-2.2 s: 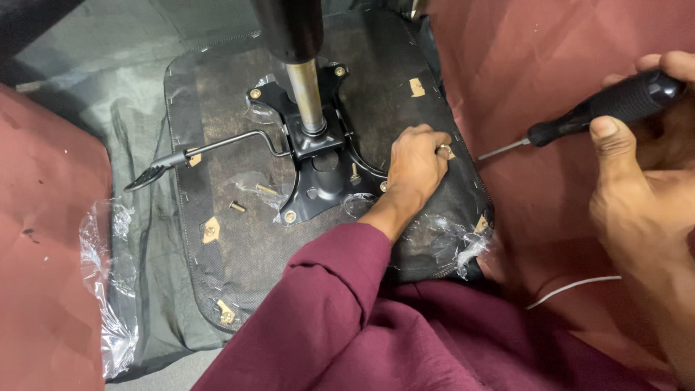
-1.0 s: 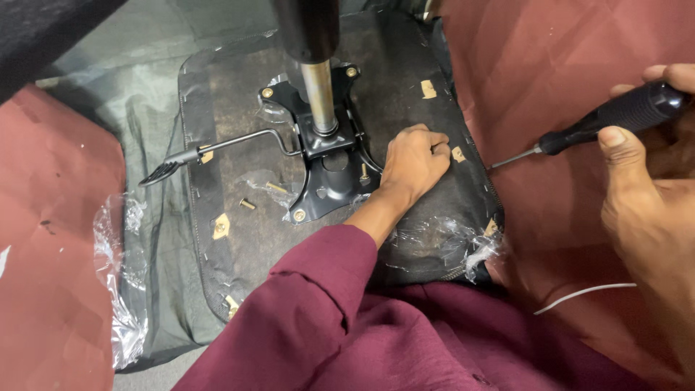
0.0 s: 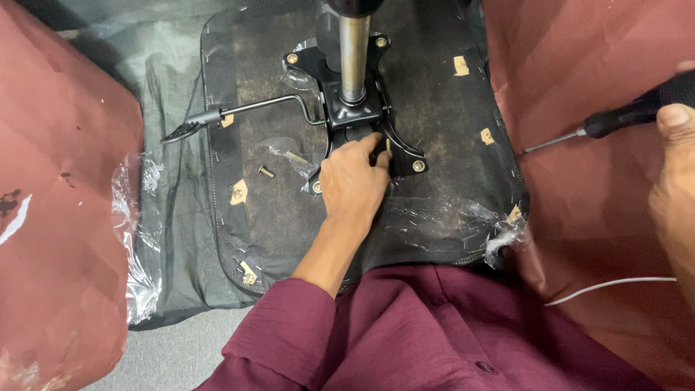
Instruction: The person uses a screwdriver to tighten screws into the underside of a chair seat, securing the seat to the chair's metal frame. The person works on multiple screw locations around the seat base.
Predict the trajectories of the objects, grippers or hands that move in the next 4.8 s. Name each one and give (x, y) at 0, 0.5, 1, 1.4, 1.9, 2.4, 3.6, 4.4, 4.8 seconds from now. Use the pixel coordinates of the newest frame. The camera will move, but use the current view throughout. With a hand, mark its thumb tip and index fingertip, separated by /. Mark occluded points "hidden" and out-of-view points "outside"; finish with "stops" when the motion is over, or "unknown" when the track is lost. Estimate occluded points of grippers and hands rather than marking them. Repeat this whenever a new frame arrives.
black-handled screwdriver: (630, 116) (624, 101) (632, 88) (632, 107) (640, 101) (641, 101) (634, 108) (640, 105) (629, 104)
brass screw: (388, 146) (443, 144) (480, 130) (503, 176) (506, 213) (507, 216) hidden hidden hidden
left hand: (386, 154)/(377, 135) (447, 151)/(440, 142) (478, 130)/(488, 119) (500, 184)/(508, 166) (508, 216)/(519, 205) (504, 223)/(519, 207) (508, 230)/(520, 225) (510, 229)/(532, 213) (513, 221)/(514, 219)
right hand: (655, 101)/(676, 69) (659, 107)/(682, 73) (644, 108)/(689, 65) (655, 110)/outside (675, 117)/outside (665, 115)/outside (661, 125)/(689, 89) (666, 117)/outside (659, 117)/(682, 91)

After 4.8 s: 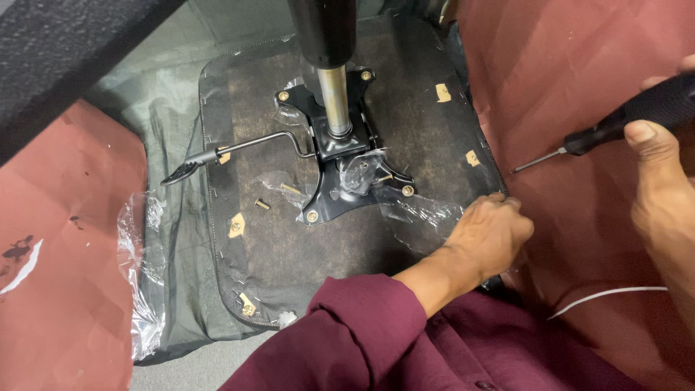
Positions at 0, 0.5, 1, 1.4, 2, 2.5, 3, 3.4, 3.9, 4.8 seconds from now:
black-handled screwdriver: (617, 124) (621, 126) (621, 128) (623, 131) (623, 135) (624, 133) (621, 131) (617, 139) (631, 187) (627, 196)
left hand: (514, 240)/(516, 237) (513, 242)/(529, 240) (521, 244)/(528, 240) (515, 266)/(530, 244) (516, 251)/(517, 256) (531, 245)/(519, 241) (531, 253)/(537, 228) (513, 239)/(513, 234) (525, 243)/(514, 228) (521, 243)/(516, 227)
right hand: (647, 136)/(667, 110) (635, 128)/(658, 112) (637, 120)/(655, 111) (646, 142)/(668, 112) (643, 143)/(669, 119) (648, 141)/(679, 107) (646, 139)/(675, 109) (645, 150)/(663, 132) (656, 199)/(693, 155) (633, 202)/(669, 168)

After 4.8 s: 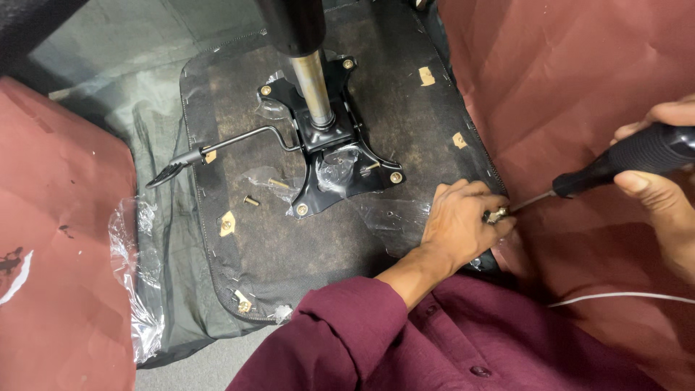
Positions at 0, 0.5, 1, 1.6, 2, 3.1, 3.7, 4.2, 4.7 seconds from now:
black-handled screwdriver: (614, 164) (592, 166) (598, 157) (585, 151) (598, 144) (593, 174) (594, 171) (584, 157) (576, 129)
left hand: (512, 221)/(507, 205) (502, 216)/(501, 206) (512, 207)/(504, 211) (515, 200)/(511, 198) (510, 197)/(518, 181) (515, 203)/(505, 197) (516, 204)/(500, 201) (516, 206)/(506, 188) (507, 197)/(508, 194)
right hand: (620, 170)/(655, 132) (581, 180)/(623, 127) (552, 158)/(606, 116) (553, 164)/(597, 115) (578, 172)/(604, 96) (544, 180)/(610, 130) (544, 167)/(609, 123) (540, 163)/(610, 115) (564, 149)/(610, 94)

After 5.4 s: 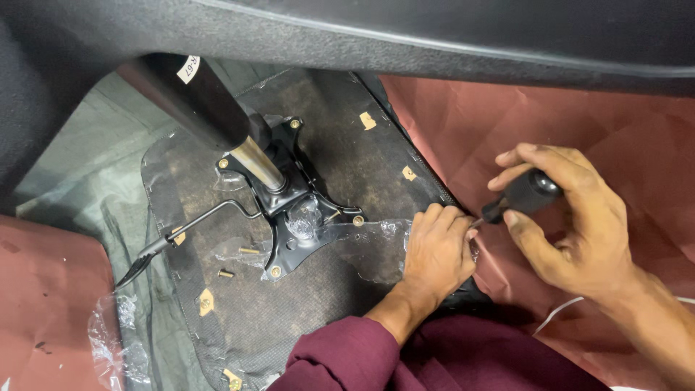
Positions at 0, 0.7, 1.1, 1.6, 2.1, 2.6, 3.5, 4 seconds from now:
black-handled screwdriver: (522, 195) (523, 195) (526, 193) (519, 181) (519, 188) (516, 191) (504, 184) (497, 183)
right hand: (503, 212)/(522, 150) (485, 202)/(523, 156) (510, 210)/(535, 157) (489, 199)/(551, 145) (477, 204)/(534, 140) (478, 203)/(537, 148) (489, 204)/(514, 153) (484, 206)/(510, 144)

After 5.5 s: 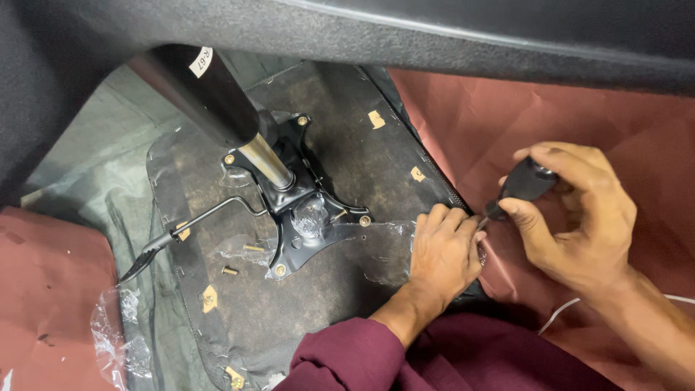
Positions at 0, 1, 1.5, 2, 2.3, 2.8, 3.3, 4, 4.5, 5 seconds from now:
black-handled screwdriver: (521, 186) (537, 193) (532, 180) (524, 176) (526, 180) (533, 185) (529, 183) (528, 189) (539, 185) (540, 185)
right hand: (502, 201)/(541, 155) (489, 210)/(557, 150) (497, 198)/(553, 143) (515, 206)/(550, 138) (509, 204)/(546, 147) (495, 198)/(570, 150) (505, 206)/(542, 152) (510, 213)/(544, 151) (505, 205)/(562, 154) (495, 205)/(578, 166)

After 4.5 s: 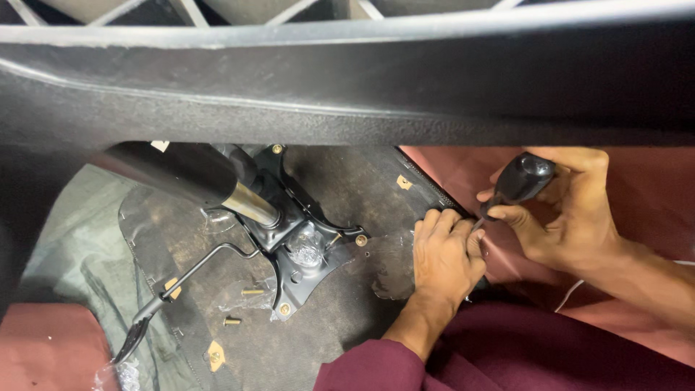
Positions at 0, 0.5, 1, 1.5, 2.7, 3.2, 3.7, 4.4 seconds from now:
black-handled screwdriver: (518, 182) (518, 181) (508, 187) (505, 178) (505, 191) (460, 207) (464, 191) (439, 164)
left hand: (481, 232)/(475, 227) (483, 230)/(474, 224) (482, 234)/(475, 228) (481, 232)/(474, 227) (473, 239)/(472, 224) (491, 228)/(478, 219) (494, 234)/(475, 221) (485, 227)/(470, 212)
right hand: (491, 206)/(532, 150) (482, 207)/(550, 157) (484, 215)/(527, 163) (489, 201)/(502, 165) (474, 182)/(468, 175) (422, 218)/(431, 213) (444, 202)/(446, 196) (421, 185)/(425, 145)

